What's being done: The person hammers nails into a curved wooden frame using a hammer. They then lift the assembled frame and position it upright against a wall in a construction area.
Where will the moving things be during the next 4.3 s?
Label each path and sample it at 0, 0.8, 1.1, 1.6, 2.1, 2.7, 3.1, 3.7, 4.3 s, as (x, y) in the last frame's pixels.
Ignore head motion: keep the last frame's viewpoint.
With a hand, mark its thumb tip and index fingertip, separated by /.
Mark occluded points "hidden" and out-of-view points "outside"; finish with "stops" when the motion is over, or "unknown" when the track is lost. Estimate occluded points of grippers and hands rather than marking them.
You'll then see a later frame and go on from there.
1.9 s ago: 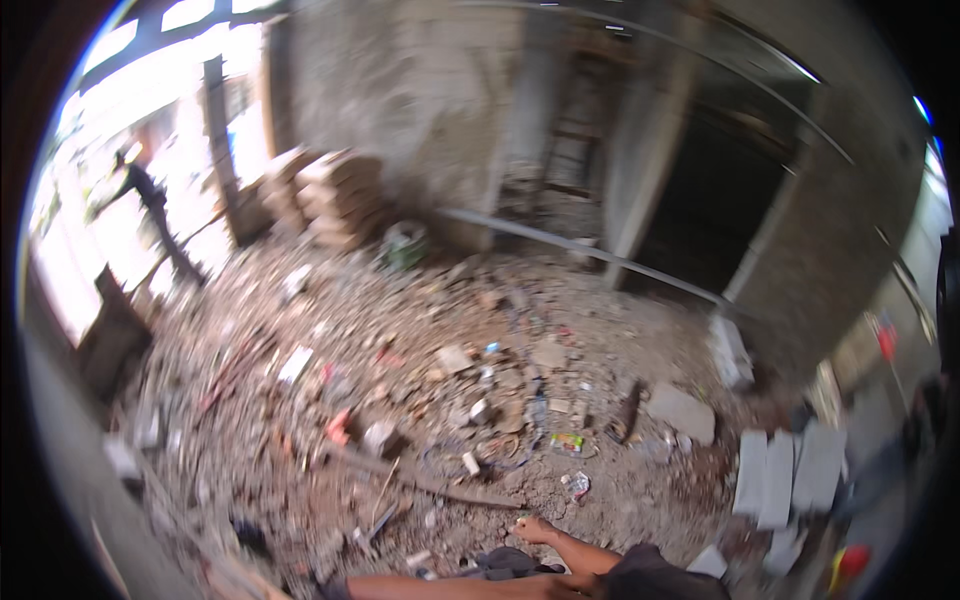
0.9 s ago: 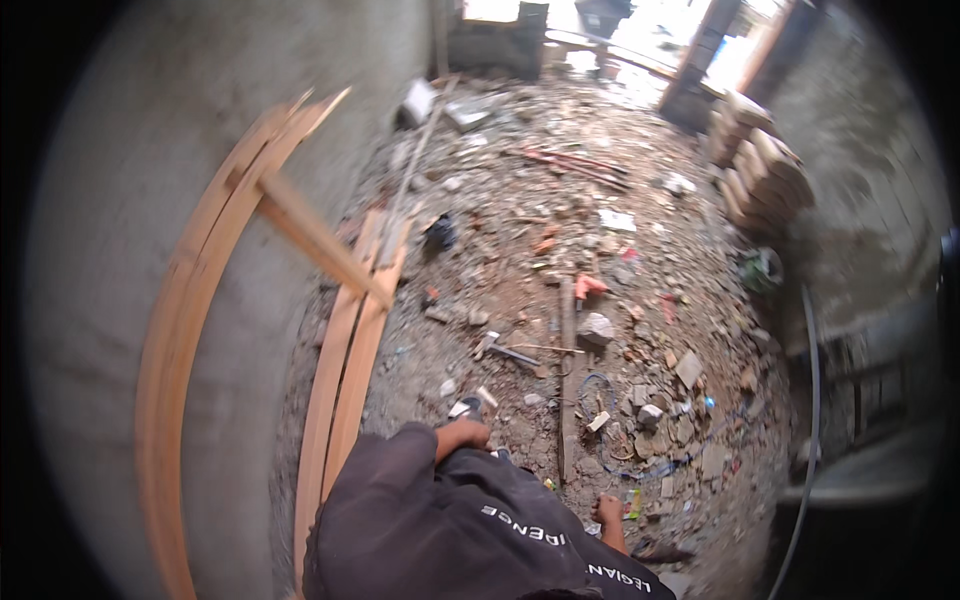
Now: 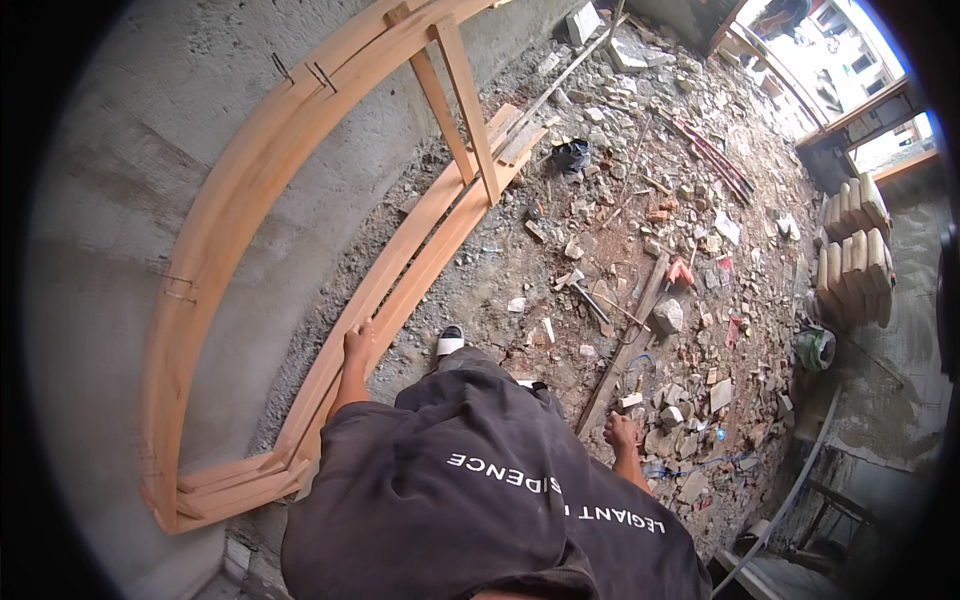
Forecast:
wooden door frame: (247, 210) (247, 210) (230, 230) (240, 230) (243, 261) (258, 290) (269, 303) (287, 370) (290, 409)
left hand: (369, 319)/(370, 330) (204, 383)/(221, 355) (178, 344)/(196, 347) (186, 338)/(204, 343) (198, 363)/(216, 362) (214, 391)/(228, 384) (226, 404)/(239, 396) (272, 409)/(277, 400) (256, 476)/(249, 452)
right hand: (611, 412)/(608, 420) (543, 338)/(546, 348) (558, 350)/(561, 360) (578, 401)/(576, 410) (573, 378)/(573, 385) (543, 364)/(547, 374) (525, 340)/(528, 351) (273, 250)/(286, 232) (298, 269)/(328, 257)

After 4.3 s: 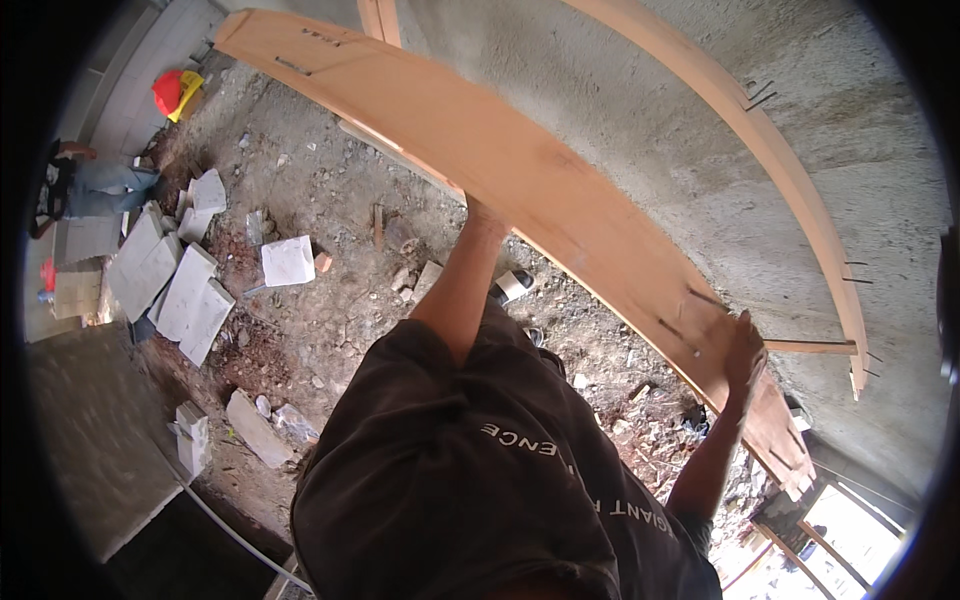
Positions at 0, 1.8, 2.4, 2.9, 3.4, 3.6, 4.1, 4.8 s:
wooden door frame: (547, 195) (451, 270) (444, 286) (450, 262) (454, 253) (410, 285) (422, 281) (395, 301)
left hand: (478, 149)/(505, 136) (317, 373)/(329, 350) (310, 368)/(331, 322) (327, 412)/(358, 374) (333, 376)/(323, 345) (337, 369)/(327, 341) (341, 381)/(326, 346) (168, 298)/(185, 253)
right hand: (746, 315)/(737, 329) (645, 412)/(652, 404) (606, 394)/(627, 399) (598, 396)/(621, 404) (632, 381)/(645, 379) (731, 486)/(708, 425) (425, 414)/(439, 377) (448, 403)/(456, 395)

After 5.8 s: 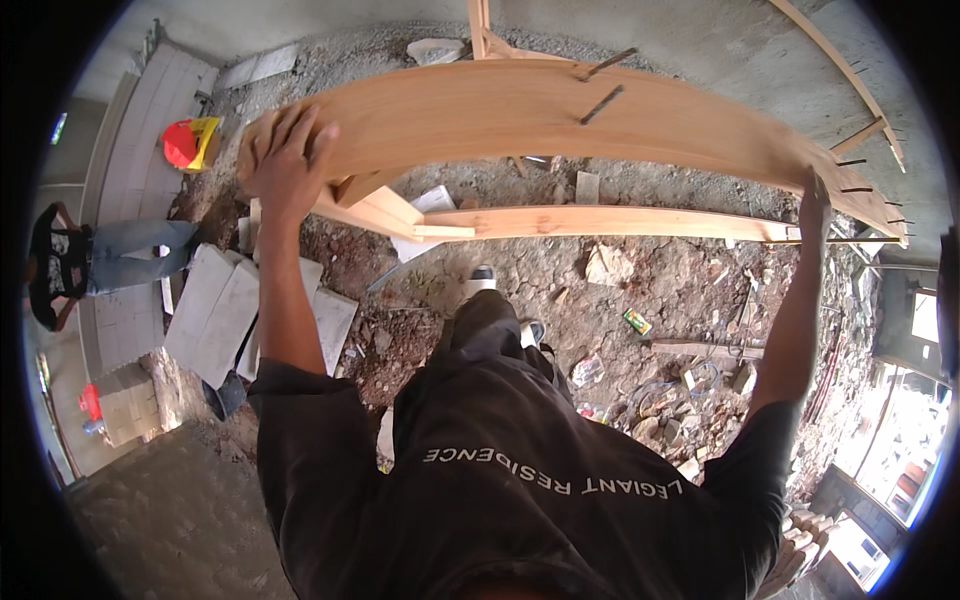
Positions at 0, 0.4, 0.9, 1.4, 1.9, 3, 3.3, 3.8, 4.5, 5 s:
wooden door frame: (735, 142) (665, 126) (594, 87) (659, 63) (647, 7) (786, 144) (758, 188) (756, 186) (750, 242) (757, 237)
left hand: (326, 132)/(310, 107) (315, 164)/(304, 122) (275, 215)/(299, 169) (251, 235)/(283, 206) (271, 201)/(288, 194) (581, 74)/(594, 88) (677, 117)/(675, 132) (788, 187)/(773, 215) (782, 225)/(770, 240) (790, 210)/(770, 232)
right hand: (810, 173)/(813, 163) (574, 212)/(574, 191) (463, 195)/(489, 183) (449, 251)/(474, 222) (417, 230)/(454, 243) (357, 213)/(361, 231) (354, 218)/(357, 244) (341, 214)/(318, 244) (590, 168)/(577, 224) (592, 188)/(582, 231)

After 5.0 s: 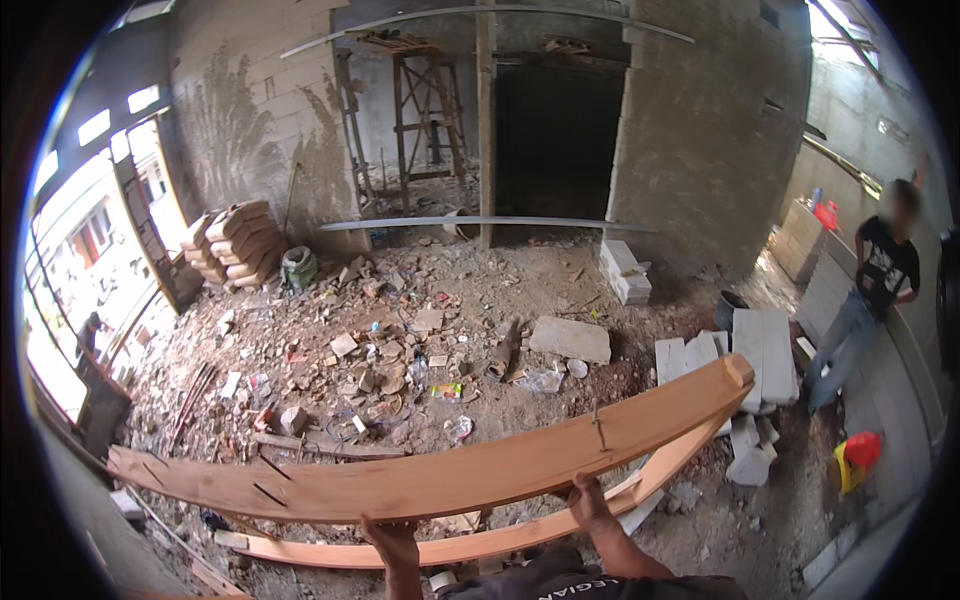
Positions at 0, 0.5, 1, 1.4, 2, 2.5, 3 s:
wooden door frame: (413, 489) (407, 489) (412, 498) (388, 450) (468, 276) (532, 195) (520, 183)
left hand: (355, 522)/(374, 506) (232, 532)/(240, 491) unknown
right hand: (578, 478)/(568, 461) (599, 470)/(587, 455) (573, 487)/(562, 471) (586, 420)/(581, 406) (651, 217)/(635, 215) (642, 162)/(627, 167) (599, 143)/(591, 150)

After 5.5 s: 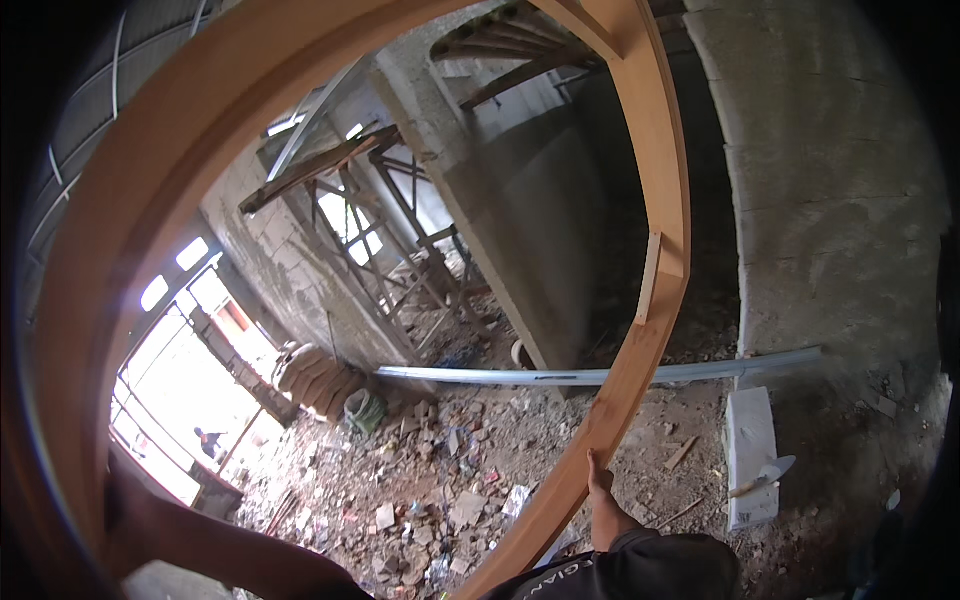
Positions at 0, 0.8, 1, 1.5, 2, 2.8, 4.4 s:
wooden door frame: (98, 285) (103, 350) (121, 362) (221, 369) (306, 339) (359, 366) outside
right hand: (589, 451)/(596, 470) (657, 366)/(665, 386) (669, 328)/(680, 342) (703, 313)/(722, 329) (748, 362)/(779, 355) (787, 414)/(835, 380) (760, 515)/(770, 433)

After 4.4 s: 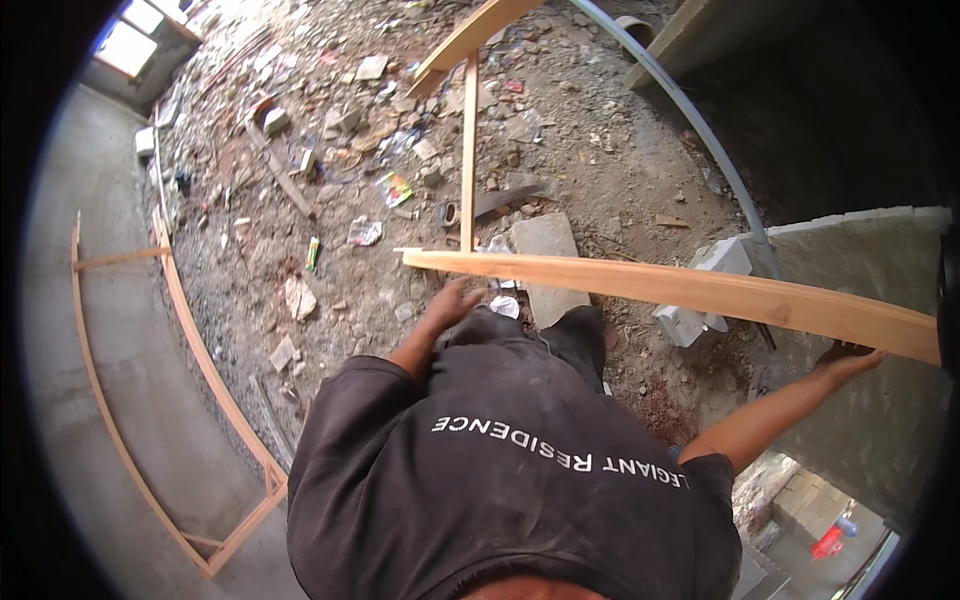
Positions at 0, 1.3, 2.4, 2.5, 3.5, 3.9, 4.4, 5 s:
wooden door frame: (660, 285) (590, 282) outside outside outside outside outside outside
left hand: (484, 294)/(468, 277) (215, 332)/(218, 343) (439, 10)/outside outside outside outside outside outside
right hand: (889, 356)/(885, 325) (705, 275)/(731, 330) (666, 287)/(675, 333) (663, 285)/(673, 328) (616, 295)/(623, 327) (628, 298)/(636, 328) (709, 313)/(721, 336) (737, 310)/(746, 327)

